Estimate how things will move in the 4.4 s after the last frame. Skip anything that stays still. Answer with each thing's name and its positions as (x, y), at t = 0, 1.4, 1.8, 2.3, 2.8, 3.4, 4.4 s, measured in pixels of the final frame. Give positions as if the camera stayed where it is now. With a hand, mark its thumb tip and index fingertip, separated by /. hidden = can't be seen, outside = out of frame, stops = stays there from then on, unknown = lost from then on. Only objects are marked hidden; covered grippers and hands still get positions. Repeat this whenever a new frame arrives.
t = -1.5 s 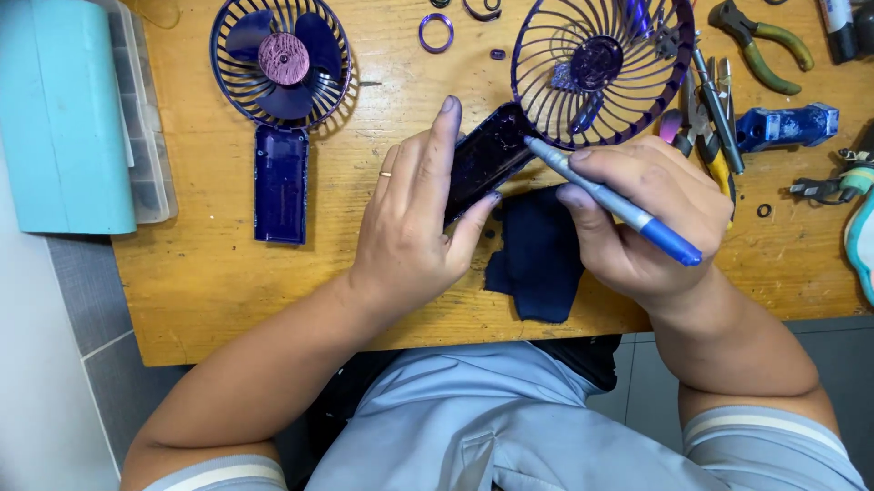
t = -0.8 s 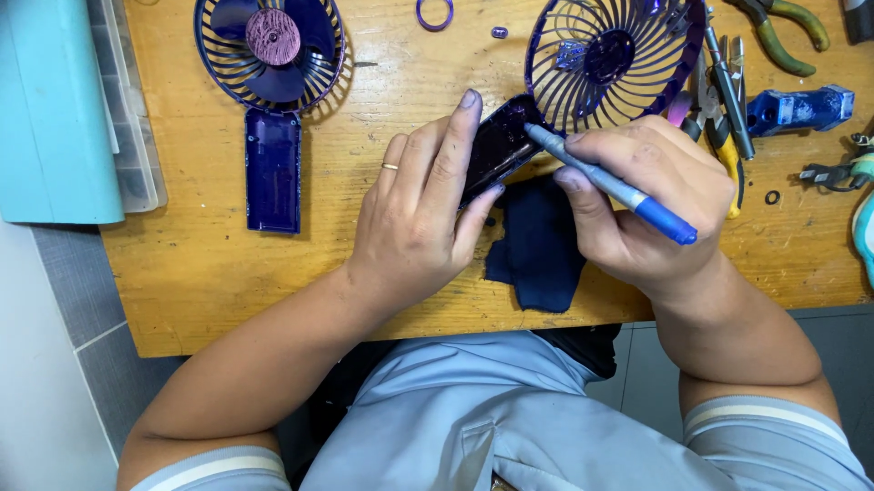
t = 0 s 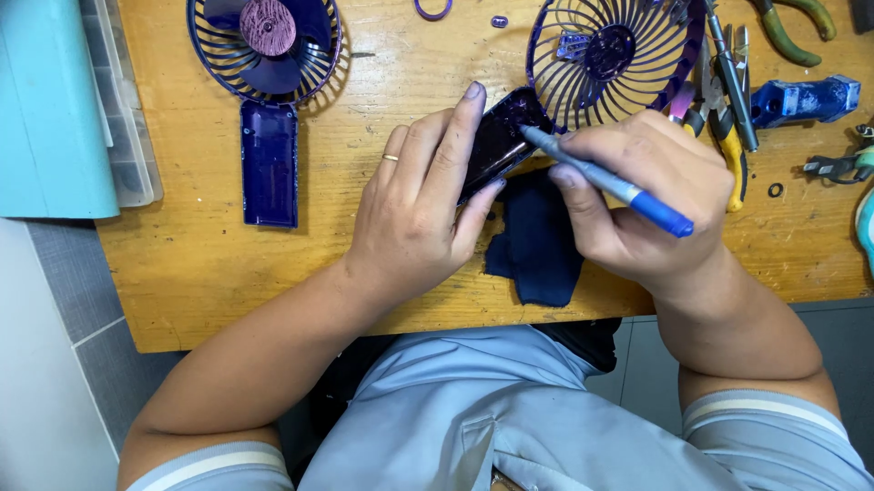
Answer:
purple fan housing half with empty grille: (541, 101) (536, 96) (516, 69) (526, 84) (528, 79) (538, 78) (536, 80)
silver marker with blue end: (606, 180) (677, 172) (698, 204) (607, 189) (624, 188) (628, 191) (632, 178)
left hand: (496, 179)/(472, 96) (495, 179)/(474, 95) (452, 142)/(477, 103) (460, 152)/(506, 149) (468, 166)/(512, 149) (488, 196)/(520, 161) (490, 192)/(514, 150)
right hand: (554, 166)/(560, 149) (617, 149)/(625, 126) (652, 185)/(667, 157) (567, 183)/(562, 149) (578, 174)/(576, 148) (582, 185)/(580, 151) (589, 171)/(587, 139)

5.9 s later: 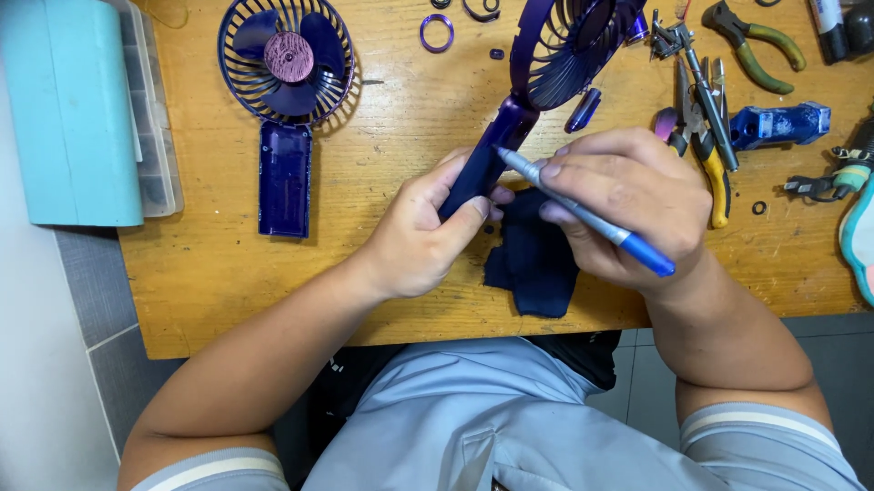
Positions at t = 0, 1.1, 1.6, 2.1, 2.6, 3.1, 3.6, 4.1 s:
silver marker with blue end: (584, 211) (574, 222) (590, 206) (610, 196) (608, 201) (588, 210) (586, 217) (587, 218)
left hand: (485, 199)/(508, 163) (487, 202)/(510, 183) (488, 204)/(508, 164) (487, 205)/(508, 179) (487, 206)/(512, 174) (486, 207)/(513, 179) (484, 207)/(505, 187) (481, 209)/(505, 182)
right hand: (547, 204)/(545, 177) (540, 214)/(534, 190) (557, 198)/(555, 168) (572, 189)/(569, 162) (572, 194)/(568, 163) (549, 207)/(549, 174) (548, 210)/(546, 183) (548, 209)/(546, 183)

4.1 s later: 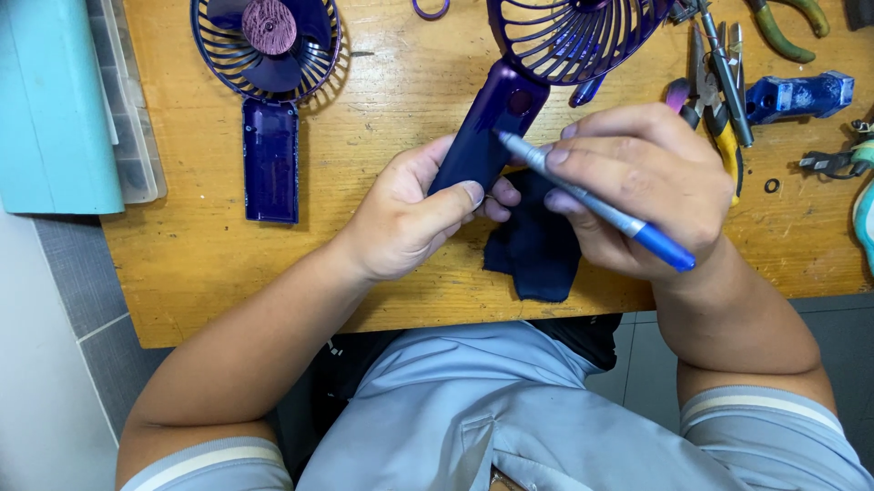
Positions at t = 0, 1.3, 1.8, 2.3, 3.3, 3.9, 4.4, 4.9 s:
purple fan housing half with empty grille: (524, 71) (504, 35) (503, 64) (502, 39) (488, 80) (509, 79) (517, 80) (518, 87)
silver marker with blue end: (594, 199) hidden hidden outside (617, 199) (637, 189) (611, 174) (609, 181)
left hand: (479, 190)/(505, 161) (475, 151)/(493, 109) (480, 159)/(502, 119) (483, 168)/(506, 121) (507, 201)/(526, 164) (502, 194)/(517, 186) stops

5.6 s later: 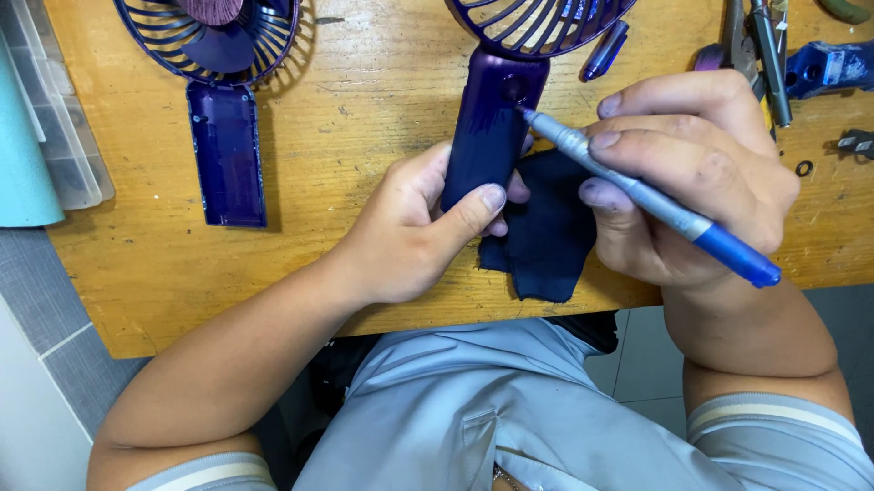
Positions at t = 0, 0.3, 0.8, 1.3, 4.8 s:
purple fan housing half with empty grille: (512, 56) (516, 61) (518, 60) (519, 58) (490, 7)
silver marker with blue end: (649, 195) (622, 206) (633, 208) (637, 201) hidden
left hand: (498, 192)/(515, 183) (500, 196)/(517, 183) (499, 196)/(515, 185) (497, 195)/(509, 190) (482, 152)/(493, 155)
right hand: (600, 179)/(603, 140) (573, 198)/(574, 160) (588, 196)/(583, 158) (578, 205)/(577, 160) unknown

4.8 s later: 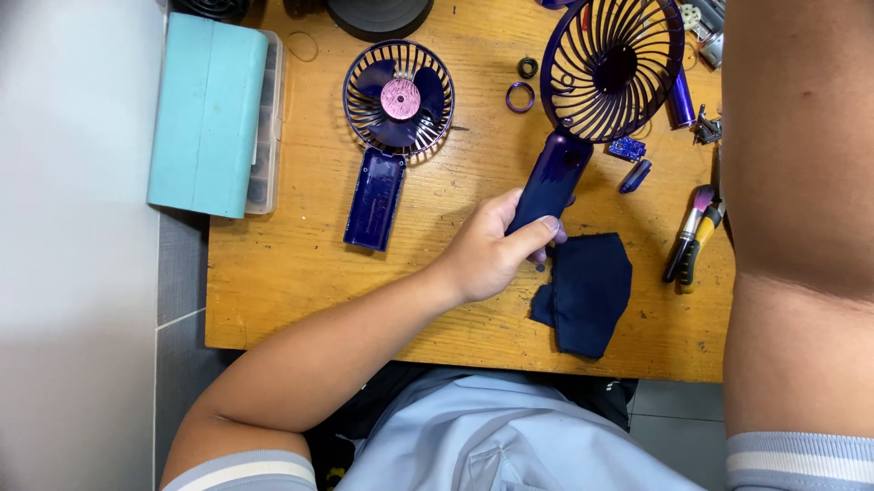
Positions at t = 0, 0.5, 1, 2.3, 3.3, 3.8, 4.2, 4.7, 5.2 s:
purple fan housing half with empty grille: (574, 136) (575, 138) (580, 140) (582, 156) stops
left hand: (554, 221)/(559, 225) (555, 222)/(561, 228) (560, 225)/(564, 224) (566, 238)/(571, 237) (564, 239)/(569, 234) (562, 238)/(564, 239) (562, 236)/(577, 221) (559, 238)/(561, 237) (561, 238)/(574, 225)

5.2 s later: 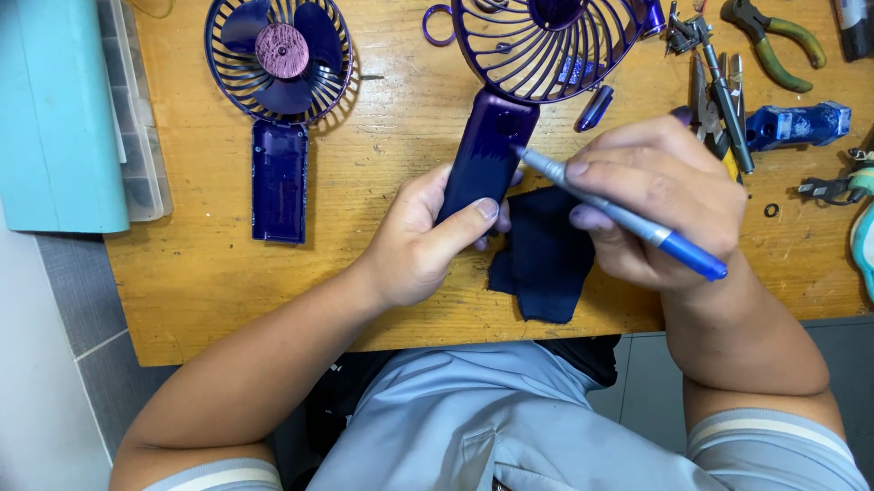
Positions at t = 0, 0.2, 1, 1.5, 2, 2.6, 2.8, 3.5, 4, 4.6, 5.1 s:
silver marker with blue end: (619, 211) (617, 218) (626, 215) (616, 225) (603, 235) (617, 220) (597, 240) (599, 240) (592, 243) (612, 219) (614, 224)
left hand: (493, 205)/(512, 184) (494, 204)/(500, 198) (475, 191)/(508, 179) (451, 164)/(505, 180) (449, 163)/(492, 195) (440, 151)/(503, 190) (444, 156)/(487, 196) (441, 151)/(495, 197) (433, 145)/(490, 197) (434, 142)/(492, 200) (435, 136)/(485, 208)
right hand: (577, 210)/(570, 174) (572, 217)/(567, 181) (582, 214)/(576, 181) (570, 225)/(560, 188) (564, 237)/(550, 202) (572, 220)/(567, 183) (560, 246)/(544, 210) (559, 244)/(547, 209) (558, 246)/(542, 214) (570, 221)/(564, 181) (574, 222)/(569, 185)

